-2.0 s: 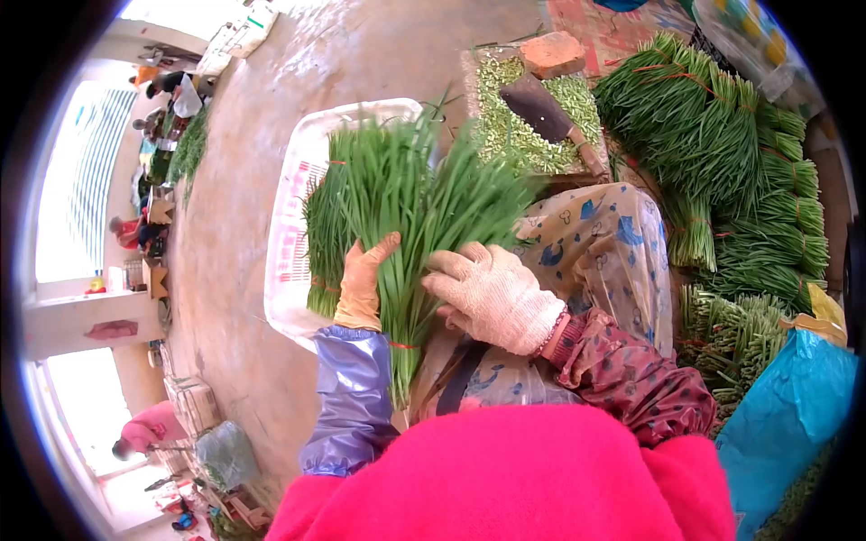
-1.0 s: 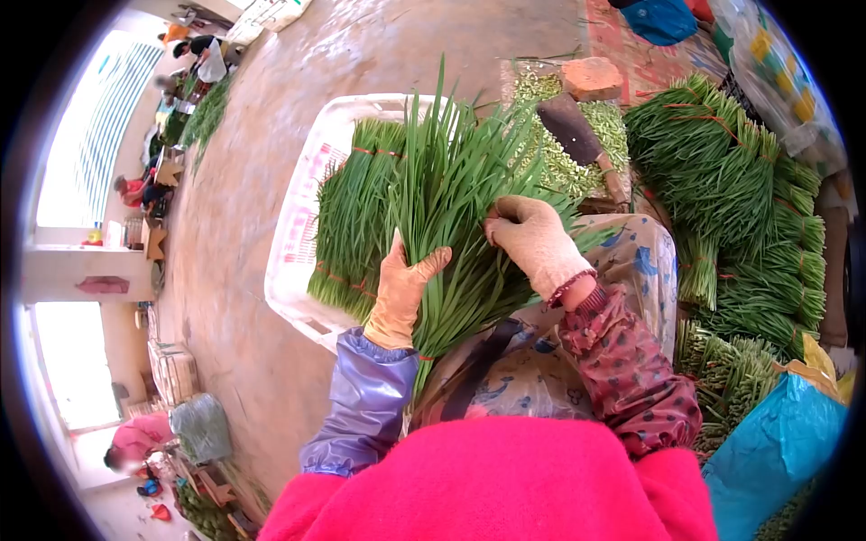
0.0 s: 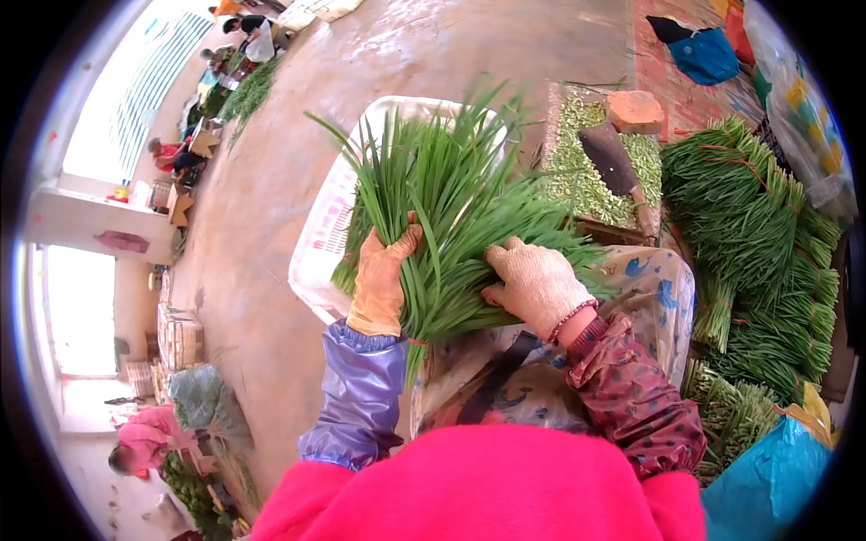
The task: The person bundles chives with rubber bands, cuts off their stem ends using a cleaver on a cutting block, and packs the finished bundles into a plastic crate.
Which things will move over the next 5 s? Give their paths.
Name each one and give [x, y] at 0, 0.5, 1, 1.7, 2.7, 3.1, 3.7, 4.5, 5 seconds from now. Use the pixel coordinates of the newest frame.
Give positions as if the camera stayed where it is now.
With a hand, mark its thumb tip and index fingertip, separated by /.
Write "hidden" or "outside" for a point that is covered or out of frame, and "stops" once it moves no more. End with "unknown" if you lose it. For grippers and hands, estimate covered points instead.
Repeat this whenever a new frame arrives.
bundle of chives with red band: [453, 243] [455, 240] [457, 241] [493, 275] [519, 280] [505, 280] [501, 269] [486, 268] [488, 267]
left hand: [415, 226]/[413, 213] [417, 234]/[410, 222] [429, 238]/[418, 223] [503, 334]/[494, 267] [491, 251]/[482, 219] [483, 248]/[469, 216] [472, 240]/[461, 215] [460, 236]/[445, 211] [461, 237]/[450, 212]
right hand: [495, 292]/[501, 261] [558, 234]/[568, 199] [493, 308]/[489, 258] [517, 321]/[516, 294] [602, 315]/[597, 313] [563, 327]/[568, 323] [511, 325]/[525, 315] [465, 352]/[463, 350] [434, 359]/[456, 356]

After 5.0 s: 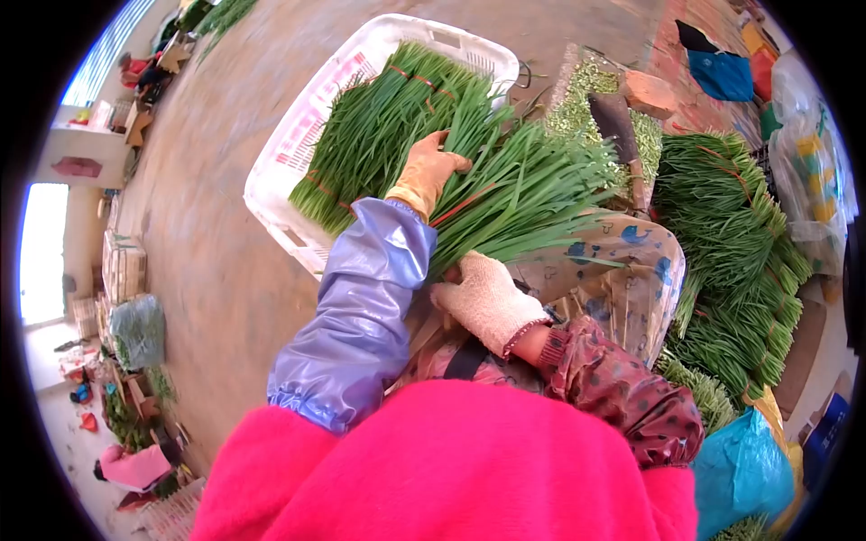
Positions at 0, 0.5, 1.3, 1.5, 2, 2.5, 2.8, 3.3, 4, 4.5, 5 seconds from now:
bundle of chives with red band: [490, 200] [495, 203] [523, 200] [506, 218] [506, 207] [510, 207] [510, 209] [492, 209] [490, 212] [488, 228] [498, 226]
left hand: [468, 162]/[457, 134] [468, 162]/[455, 134] [499, 205]/[498, 139] [492, 196]/[486, 148] [489, 184]/[473, 142] [495, 191]/[481, 145] [495, 191]/[477, 144] [481, 166]/[466, 144] [477, 158]/[467, 146] [464, 152]/[435, 146] [480, 156]/[452, 129]
right hand: [431, 291]/[451, 291] [435, 319]/[442, 306] [547, 257]/[543, 225] [524, 310]/[521, 289] [531, 282]/[544, 249] [548, 240]/[551, 225] [540, 240]/[545, 229] [510, 269]/[526, 240] [506, 253]/[523, 226] [572, 258]/[585, 242] [515, 277]/[520, 206]

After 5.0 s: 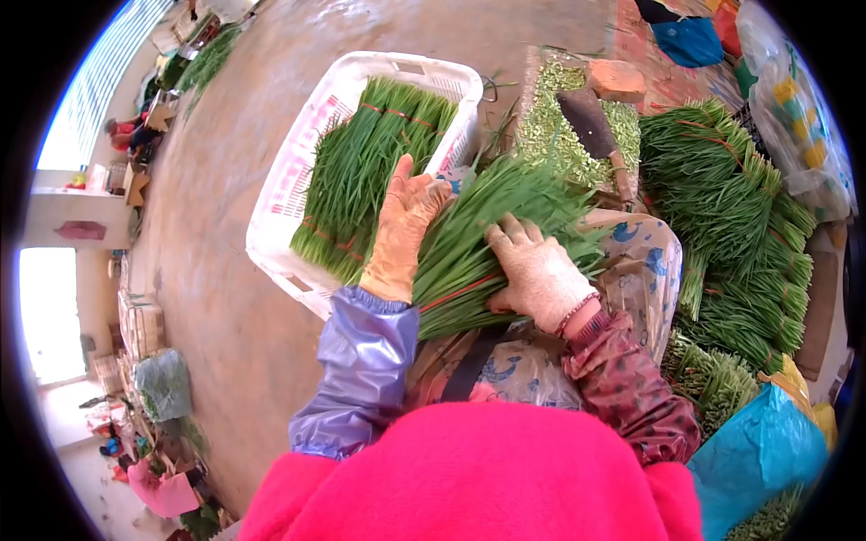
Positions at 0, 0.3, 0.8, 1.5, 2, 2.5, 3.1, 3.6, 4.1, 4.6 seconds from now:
bundle of chives with red band: [474, 250] [487, 265] [455, 274] [426, 253] [476, 96] [565, 82] [551, 122] [560, 116] [580, 112] [545, 126]
cleaver with wooden handle: [589, 126] [589, 126] [589, 126] [589, 126] [589, 126] [598, 132] [597, 136] [633, 137] [642, 132] [643, 122]
left hand: [441, 188]/[416, 164] [439, 334]/[418, 231] [421, 347]/[392, 263] [419, 296]/[401, 232] [503, 136]/[471, 74] [553, 115]/[556, 80] [548, 135]/[554, 109] [597, 147]/[574, 90] [624, 95]/[618, 92] [602, 160]/[582, 94]
right hand: [499, 296]/[492, 227] [579, 290]/[574, 247] [482, 304]/[432, 244] [502, 287]/[484, 236] [540, 199]/[546, 158] [631, 179]/[636, 177] [624, 156]/[626, 158] [660, 167]/[669, 162] [663, 169]/[676, 170] [668, 152]/[675, 150]

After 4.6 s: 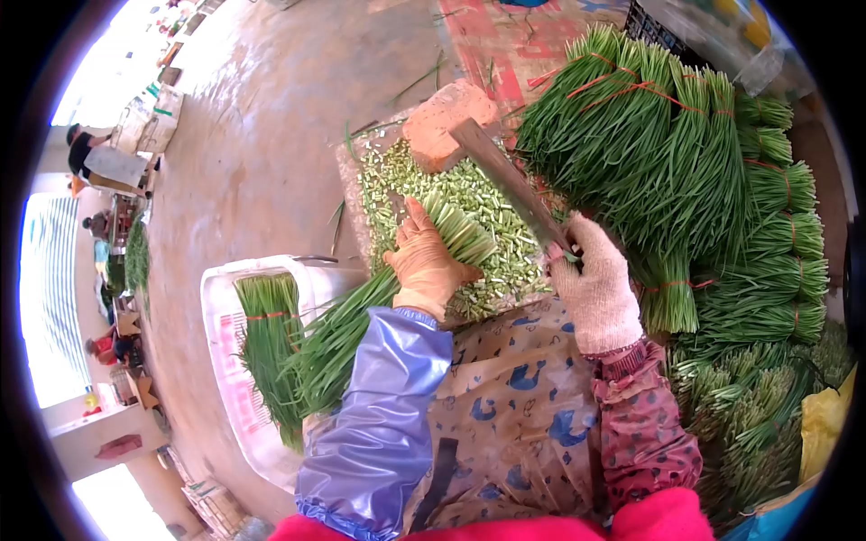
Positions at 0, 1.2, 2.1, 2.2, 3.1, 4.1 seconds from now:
bundle of chives with red band: [386, 291] [383, 298] [390, 289] [391, 286] [360, 296] [327, 517]
cleaver with wooden handle: [507, 183] [490, 228] [478, 219] [490, 230] [478, 250] [407, 419]
left hand: [480, 278]/[406, 202] [474, 269]/[440, 222] [471, 262]/[442, 224] [471, 263]/[443, 224] [390, 323]/[324, 257] [372, 525]/[299, 480]
right hand: [556, 246]/[567, 230] [544, 277]/[544, 269] [518, 269]/[520, 266] [530, 284]/[530, 276] [494, 268]/[508, 254] outside

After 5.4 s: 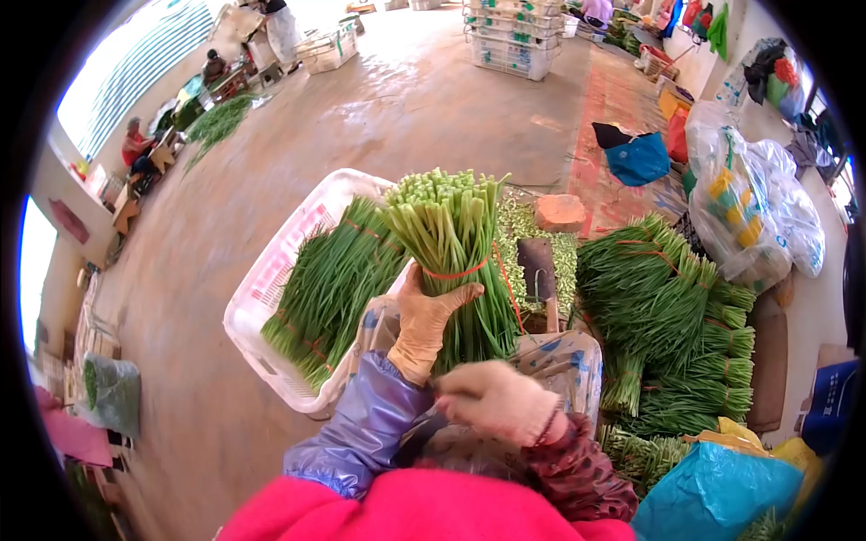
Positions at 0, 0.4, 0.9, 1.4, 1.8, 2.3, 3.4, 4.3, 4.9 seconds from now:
bundle of chives with red band: [460, 277] [475, 284] [428, 273] [399, 304] [381, 298] [382, 309] stops
left hand: [474, 287]/[444, 255] [478, 294]/[451, 229] [427, 283]/[440, 262] [344, 278]/[368, 267] [328, 281]/[350, 266] [321, 287]/[344, 269] [315, 293]/[342, 261] [315, 300]/[344, 267] [306, 307]/[342, 277]
right hand: [442, 400]/[439, 392] [485, 340]/[514, 283] [473, 344]/[485, 282] [483, 309]/[498, 274] [434, 382]/[436, 341] [531, 347]/[539, 330] [490, 405]/[479, 394] [552, 294]/[540, 300] [457, 375]/[462, 364]

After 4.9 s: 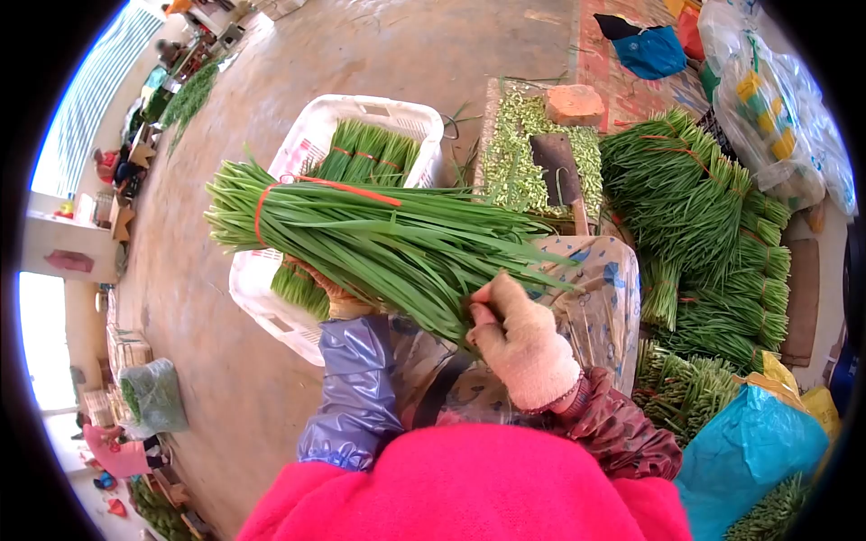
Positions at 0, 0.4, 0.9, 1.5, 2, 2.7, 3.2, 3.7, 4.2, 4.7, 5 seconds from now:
bundle of chives with red band: [379, 243] [379, 249] [370, 228] [387, 223] [483, 165] [388, 236] [390, 276] [384, 280] [277, 144] [314, 229] [269, 216]
left hand: [297, 255]/[329, 211] [292, 260]/[333, 215] [325, 233]/[356, 200] [399, 236]/[395, 187] [487, 274]/[403, 127] [427, 318]/[420, 264] [394, 290]/[402, 244] [386, 284]/[395, 248] [287, 173]/[239, 125] [305, 259]/[289, 217] [278, 221]/[289, 185]
right hand: [478, 318]/[483, 302] [485, 280]/[496, 271] [557, 221]/[559, 185] [533, 261]/[543, 227] [464, 246]/[490, 176] [417, 265]/[412, 231] [418, 307]/[406, 278] [532, 272]/[524, 245] [522, 301]/[528, 293] [513, 274]/[513, 261] [327, 238]/[293, 173]

